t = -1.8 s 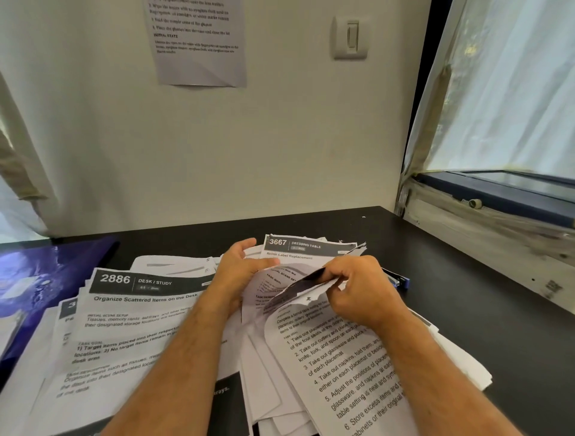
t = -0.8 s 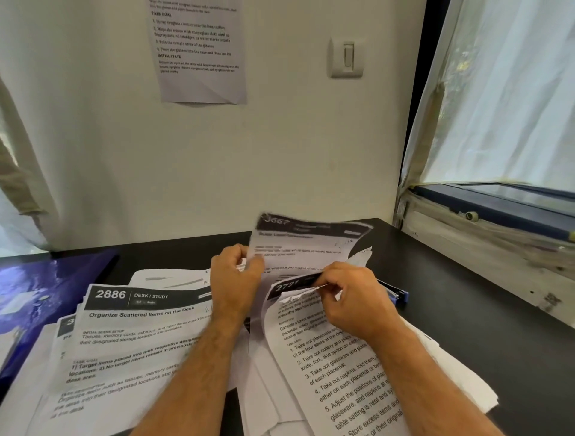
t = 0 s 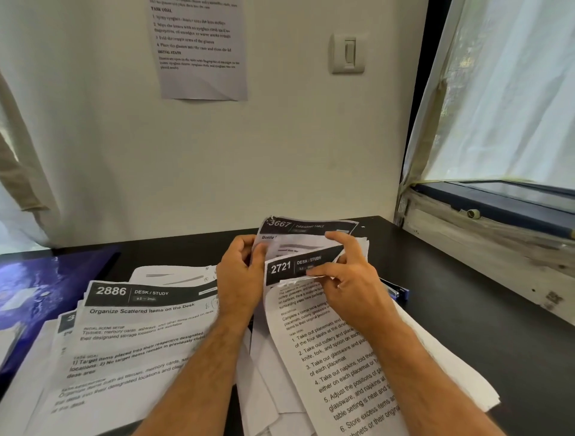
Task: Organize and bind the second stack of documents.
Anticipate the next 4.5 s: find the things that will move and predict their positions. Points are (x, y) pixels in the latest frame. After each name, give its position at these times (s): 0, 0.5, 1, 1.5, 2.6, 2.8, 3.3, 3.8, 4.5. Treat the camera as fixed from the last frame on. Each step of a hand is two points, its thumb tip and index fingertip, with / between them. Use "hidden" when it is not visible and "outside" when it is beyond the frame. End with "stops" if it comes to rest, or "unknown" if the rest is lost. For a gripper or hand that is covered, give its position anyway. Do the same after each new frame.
bundle of printed pages with numbered list on top: (337, 355) (337, 352) (348, 339) (279, 160) (241, 371) (237, 371) (247, 372) (250, 372) (254, 381)
sheet with dark header 2886: (130, 355) (130, 355) (130, 355) (130, 355) (130, 355) (130, 355) (130, 355) (130, 355) (125, 386)
sheet with dark header 3667: (296, 241) (287, 233) (265, 217) (215, 5) (218, 276) (220, 270) hidden hidden hidden
sheet with dark header 2721: (301, 268) (297, 264) (292, 260) hidden hidden hidden hidden hidden hidden
left hand: (263, 243)/(260, 239) (249, 235)/(244, 242) (221, 185)/(220, 197) outside (166, 275)/(177, 271) (172, 273)/(183, 269) (190, 284)/(205, 300) (205, 281)/(211, 280) (164, 332)/(113, 290)
right hand: (315, 277)/(306, 271) (329, 278)/(329, 280) (357, 247)/(352, 248) outside (235, 296)/(240, 305) (231, 286)/(237, 288) (238, 284)/(244, 290) (232, 283)/(238, 260) (247, 292)/(256, 288)

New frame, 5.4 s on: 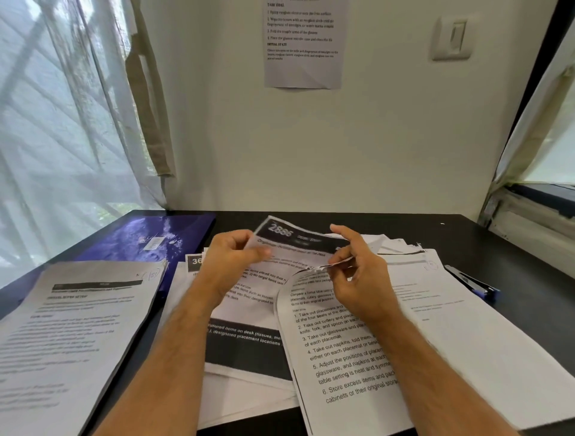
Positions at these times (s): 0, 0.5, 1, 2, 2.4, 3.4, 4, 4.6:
bundle of printed pages with numbered list on top: (340, 337) (338, 339) (339, 341) (329, 341) (333, 344) (328, 296) (355, 192) (363, 333)
sheet with dark header 2886: (261, 292) (259, 309) (253, 304) (248, 307) (250, 301) (249, 283) (262, 296) (262, 296)
white sheet with thin grey header: hidden (259, 264) (269, 251) (284, 253) (276, 238) (259, 193) (269, 234) hidden
left hand: (274, 251)/(270, 248) (246, 279)/(210, 258) (241, 236)/(241, 227) (269, 248)/(285, 252) (259, 231)/(250, 208) (228, 150)/(227, 137) (274, 65)/(295, 69) (327, 264)/(323, 251)
right hand: (329, 270)/(330, 231) (331, 274)/(324, 267) (330, 271)/(320, 261) (308, 272)/(299, 242) (308, 278)/(295, 265) (313, 213)/(309, 205) (318, 39)/(310, 5) (335, 252)/(337, 234)

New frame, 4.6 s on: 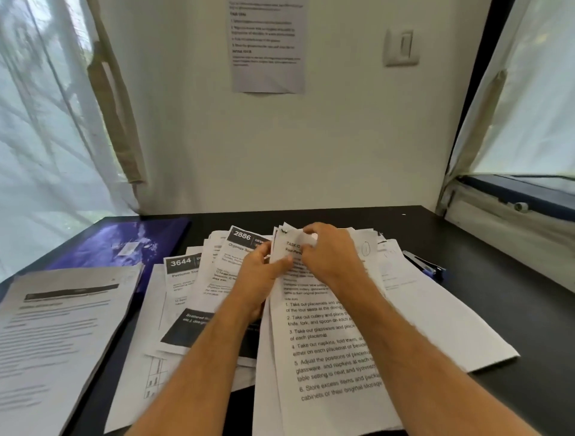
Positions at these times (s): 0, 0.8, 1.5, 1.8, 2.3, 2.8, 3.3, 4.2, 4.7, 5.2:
bundle of printed pages with numbered list on top: (328, 315) (384, 308) (399, 323) (394, 324) (397, 322) (400, 316) (402, 321) (395, 319) (396, 323) (393, 314)
sheet with dark header 2721: hidden hidden hidden hidden hidden (328, 265) (332, 263) (328, 291) (328, 292) (327, 286)
white sheet with thin grey header: hidden hidden hidden hidden hidden hidden hidden (331, 246) (318, 245) (319, 237)
left hand: (293, 255)/(290, 244) (325, 280)/(335, 287) (327, 262)/(310, 243) (318, 253)/(301, 236) (331, 248)/(330, 240) (324, 236)/(335, 243) (294, 235)/(301, 242) (330, 255)/(313, 237) (297, 246)/(300, 238) (297, 219)/(298, 213)
right hand: (301, 244)/(303, 228) (363, 236)/(356, 238) (365, 266)/(359, 265) (363, 262)/(358, 262) (360, 260)/(355, 230) (364, 252)/(362, 235) (383, 249)/(377, 246) (370, 259)/(363, 254) (369, 257)/(363, 249) (367, 250)/(362, 241)

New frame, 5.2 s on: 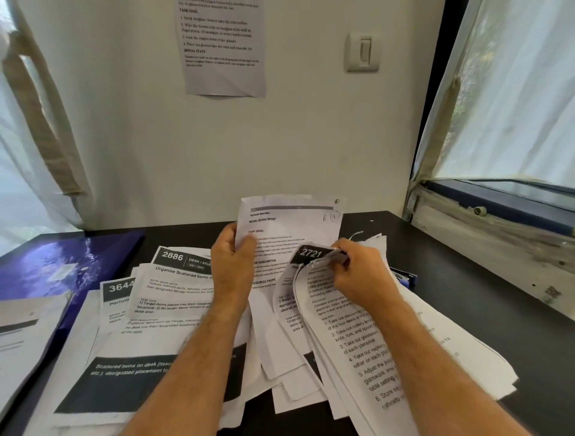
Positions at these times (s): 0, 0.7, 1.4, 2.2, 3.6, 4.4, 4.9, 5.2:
bundle of printed pages with numbered list on top: (359, 333) (273, 185) (239, 191) (212, 220) (276, 314) (277, 347) stops
sheet with dark header 2886: (169, 322) (169, 322) (169, 322) (169, 322) (169, 322) (181, 325) stops
sheet with dark header 2721: (289, 306) (252, 280) stops
left hand: (254, 233)/(255, 227) (262, 108)/(237, 83) (189, 163)/(187, 164) (169, 192)/(175, 187) (234, 277)/(237, 271) (205, 293)/(166, 261) (168, 278)/(149, 265) (161, 275)/(158, 280)
right hand: (331, 263)/(326, 254) (260, 75)/(274, 31) (284, 180)/(288, 172) (244, 196)/(248, 189) (299, 253)/(310, 226) (273, 283)/(279, 280) (265, 288)/(271, 282) (263, 289)/(267, 282)

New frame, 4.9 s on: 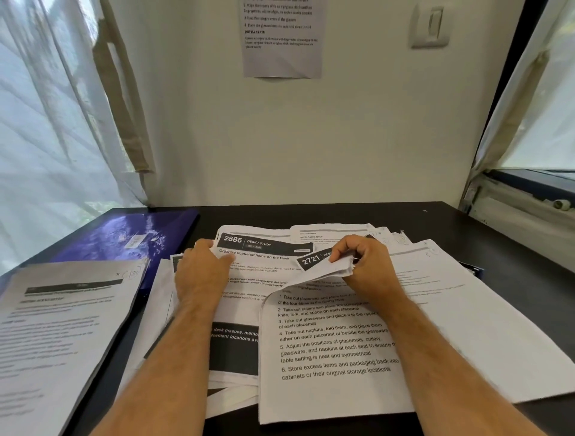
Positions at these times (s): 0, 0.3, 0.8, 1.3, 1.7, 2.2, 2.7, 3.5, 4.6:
bundle of printed pages with numbered list on top: (332, 328) (332, 328) (331, 328) (328, 325) (326, 329) (326, 329) (321, 312) (274, 154) (288, 221)
sheet with dark header 2886: (241, 297) (242, 293) (245, 278) (240, 304) (239, 299) (238, 295) (234, 273) (260, 302) (260, 302)
white sheet with thin grey header: hidden hidden hidden hidden (250, 264) (245, 248) (224, 214) hidden hidden
left hand: (228, 253)/(211, 240) (223, 250)/(218, 254) (205, 234)/(207, 243) (284, 236)/(279, 268) (239, 270)/(208, 252) (205, 232)/(201, 232) (172, 187)/(180, 193) (249, 71)/(247, 47) (248, 214)/(257, 198)
right hand: (323, 269)/(331, 263) (321, 270)/(327, 263) (318, 267)/(327, 258) (319, 261)/(319, 222) (319, 271)/(314, 263) (319, 268)/(314, 261) (316, 229)/(310, 212) (274, 1)/outside (312, 216)/(318, 202)

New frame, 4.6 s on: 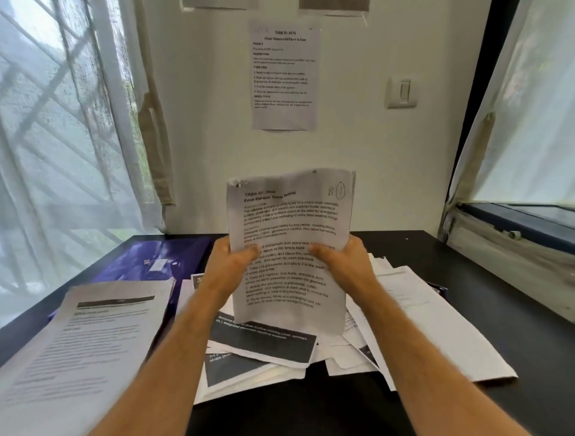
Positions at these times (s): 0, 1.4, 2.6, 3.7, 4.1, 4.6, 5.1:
bundle of printed pages with numbered list on top: (289, 250) (397, 330) (382, 342) (313, 244) (295, 249) (284, 251) (278, 206)
sheet with dark header 2721: (359, 342) (359, 342) (328, 276) (278, 252) hidden hidden hidden
left hand: (260, 244)/(267, 233) (374, 305)/(376, 306) (302, 274)/(298, 253) (258, 166)/(272, 164) (261, 192)/(261, 182) (250, 198)/(239, 184) (254, 188)/(254, 183)
right hand: (307, 246)/(312, 236) (398, 267)/(399, 253) (382, 280)/(384, 277) (296, 165)/(295, 133) (290, 185)/(304, 145) (319, 227)/(320, 222) (308, 201)/(308, 194)

